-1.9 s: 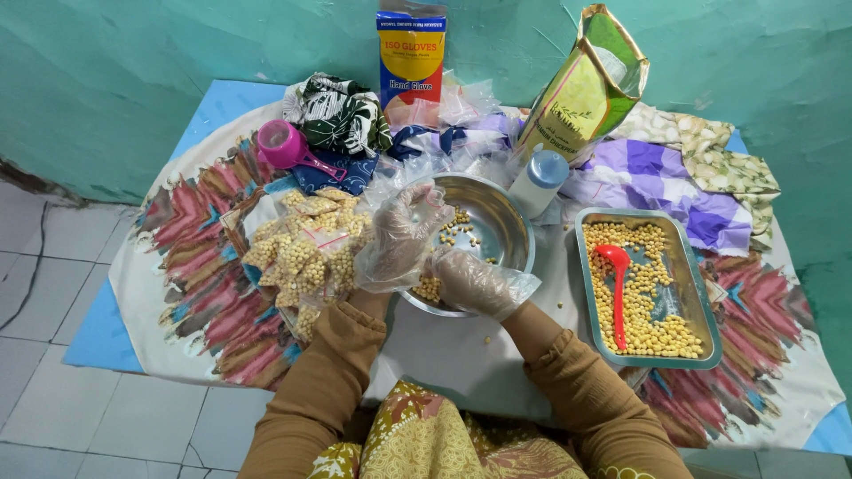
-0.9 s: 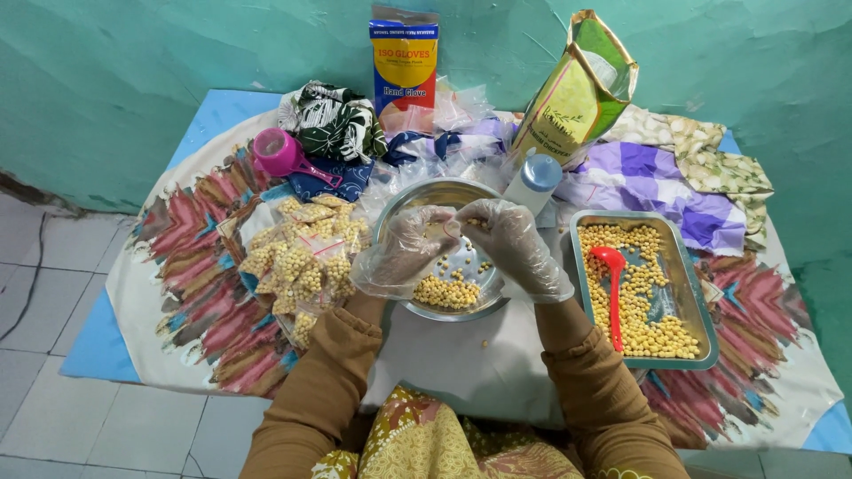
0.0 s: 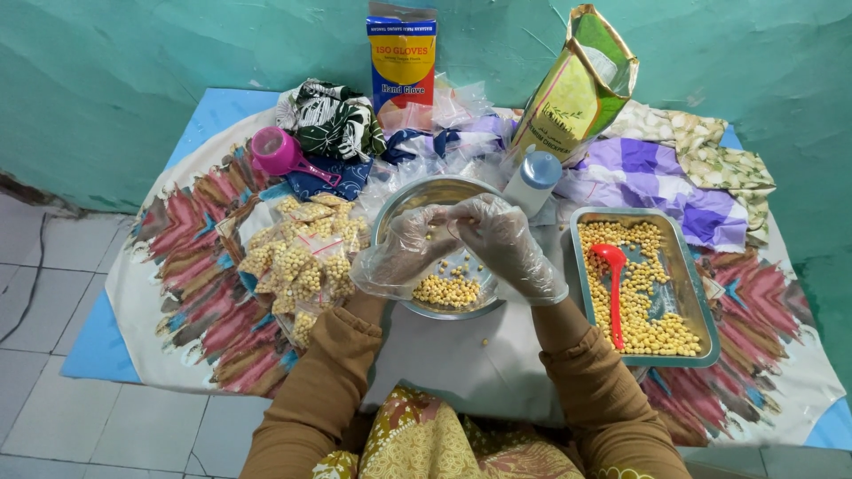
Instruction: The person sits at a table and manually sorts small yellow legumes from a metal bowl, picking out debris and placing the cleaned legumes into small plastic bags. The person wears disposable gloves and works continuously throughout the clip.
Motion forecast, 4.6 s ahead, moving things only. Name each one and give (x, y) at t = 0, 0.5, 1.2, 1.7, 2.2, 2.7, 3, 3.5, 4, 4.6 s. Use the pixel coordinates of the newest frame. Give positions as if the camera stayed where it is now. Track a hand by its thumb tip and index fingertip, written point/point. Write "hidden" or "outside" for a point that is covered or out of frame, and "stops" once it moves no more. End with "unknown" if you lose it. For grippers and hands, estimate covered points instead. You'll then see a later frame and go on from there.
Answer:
small clear plastic bag of yellow legumes: (435, 233) (417, 216) (414, 213) (421, 217) (440, 230) (442, 231) (444, 231) (427, 219) stops
left hand: (469, 250)/(464, 213) (450, 211)/(428, 192) (445, 208)/(422, 188) (454, 217)/(433, 194) (469, 244)/(464, 219) (468, 238)/(462, 218) (465, 233)/(459, 216) (454, 221)/(439, 202) (451, 213)/(434, 197) (452, 214)/(434, 196)
right hand: (455, 222)/(445, 214) (449, 257)/(445, 231) (430, 291)/(428, 278) (452, 260)/(447, 256) (453, 228)/(447, 217) (452, 233)/(445, 219) (452, 231)/(445, 220) (473, 255)/(465, 237) (445, 304)/(437, 275) (442, 291)/(434, 282)

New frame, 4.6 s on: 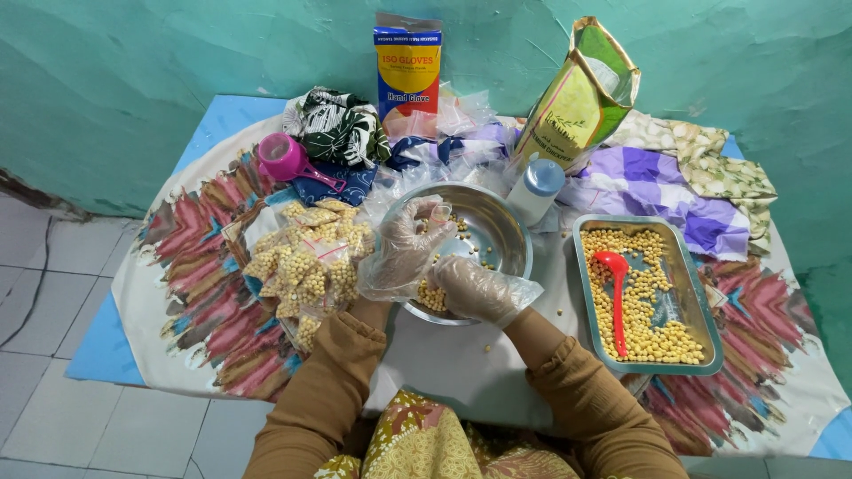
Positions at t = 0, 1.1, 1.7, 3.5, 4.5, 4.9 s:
small clear plastic bag of yellow legumes: (426, 224) (447, 236) (427, 224) (437, 231) (450, 233) (448, 235)
left hand: (455, 221)/(438, 203) (463, 231)/(449, 210) (457, 221)/(439, 205) (459, 237)/(447, 218) (464, 235)/(451, 217) (467, 227)/(453, 211)
right hand: (445, 297)/(437, 288) (451, 237)/(447, 225) (448, 312)/(437, 277) (463, 295)/(465, 267) (474, 236)/(469, 223) (458, 232)/(453, 222)

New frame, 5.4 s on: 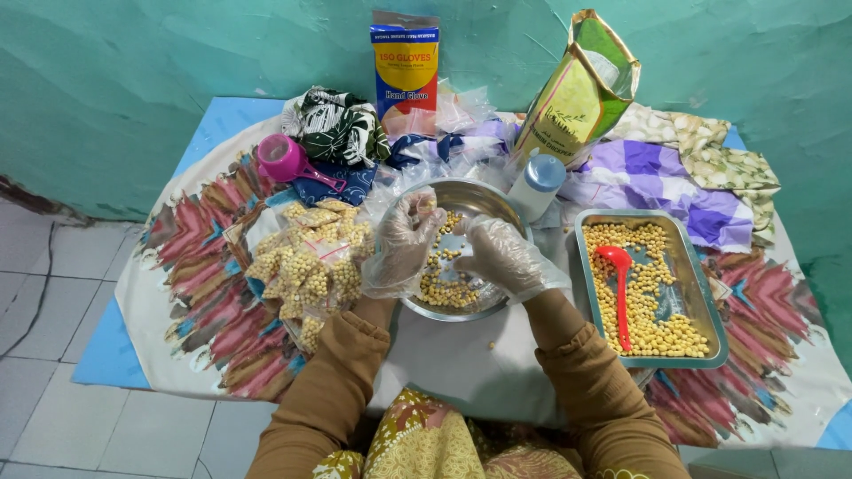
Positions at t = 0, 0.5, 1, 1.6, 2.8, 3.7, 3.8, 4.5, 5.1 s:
small clear plastic bag of yellow legumes: (422, 214) (419, 211) (437, 220) (452, 235) (447, 216) (461, 220) (460, 219) (462, 216) (468, 221)
left hand: (448, 208)/(434, 198) (444, 203)/(430, 195) (459, 222)/(445, 205) (445, 208)/(435, 198) (462, 219)/(451, 200) (489, 228)/(483, 211) (492, 219)/(484, 198) (477, 221)/(471, 214) (471, 220)/(470, 218)
right hand: (457, 263)/(457, 237) (439, 278)/(441, 267) (457, 233)/(458, 235) (457, 234)/(451, 225) (459, 278)/(457, 275) (473, 211)/(467, 200) (472, 211)/(465, 201) (472, 215)/(471, 193) (472, 228)/(468, 211)

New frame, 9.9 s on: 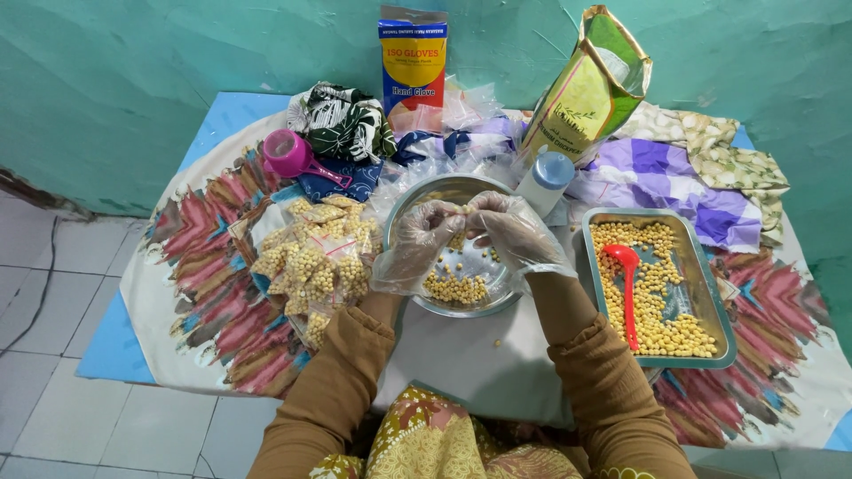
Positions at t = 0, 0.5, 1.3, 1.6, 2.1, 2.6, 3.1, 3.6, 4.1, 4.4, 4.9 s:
small clear plastic bag of yellow legumes: (458, 232) (458, 232) (450, 222) (443, 222) (341, 241) (308, 248) hidden hidden hidden hidden hidden
small empty clear plastic bag: hidden hidden hidden hidden hidden hidden hidden hidden (454, 175) (448, 173) (448, 156)
left hand: (464, 215)/(462, 209) (464, 211)/(462, 211) (447, 204)/(450, 211) (455, 215)/(451, 210) (352, 225)/(347, 215) (298, 245)/(307, 214) (402, 187)/(410, 167) (456, 161)/(455, 161) (458, 172)/(455, 163) (449, 165)/(447, 170) (443, 157)/(439, 141)
right hand: (465, 222)/(463, 217) (465, 209)/(468, 213) (450, 210)/(455, 213) (451, 205)/(447, 207) (343, 222)/(347, 216) (341, 220)/(344, 221) (400, 204)/(409, 197) (463, 169)/(467, 169) (463, 168)/(472, 164) (447, 172)/(463, 166) (460, 146)/(460, 148)

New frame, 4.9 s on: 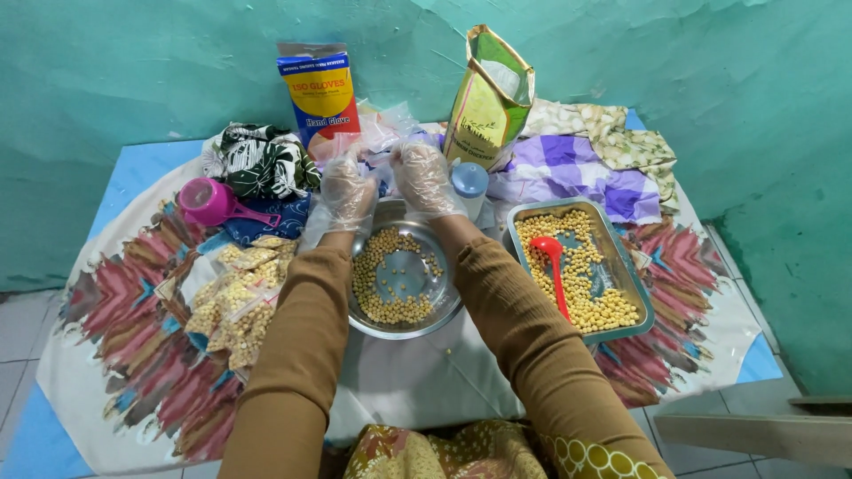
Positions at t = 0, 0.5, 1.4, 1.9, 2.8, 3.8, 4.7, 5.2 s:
small empty clear plastic bag: (378, 170) (385, 200) (400, 236) (394, 241) (396, 243) (393, 247) (388, 248) (386, 250)
left hand: (374, 172)/(367, 157) (381, 194)/(380, 189) (383, 239)/(379, 237) (383, 232)/(387, 230) (387, 239)/(391, 234) (395, 236)/(390, 235) (383, 241)/(387, 244) (390, 241)/(389, 243)
right hand: (387, 159)/(388, 161) (390, 190)/(391, 187) (403, 228)/(403, 215) (397, 234)/(394, 218) (398, 238)/(395, 219) (393, 238)/(394, 222) (392, 242)/(389, 227) (388, 244)/(386, 244)

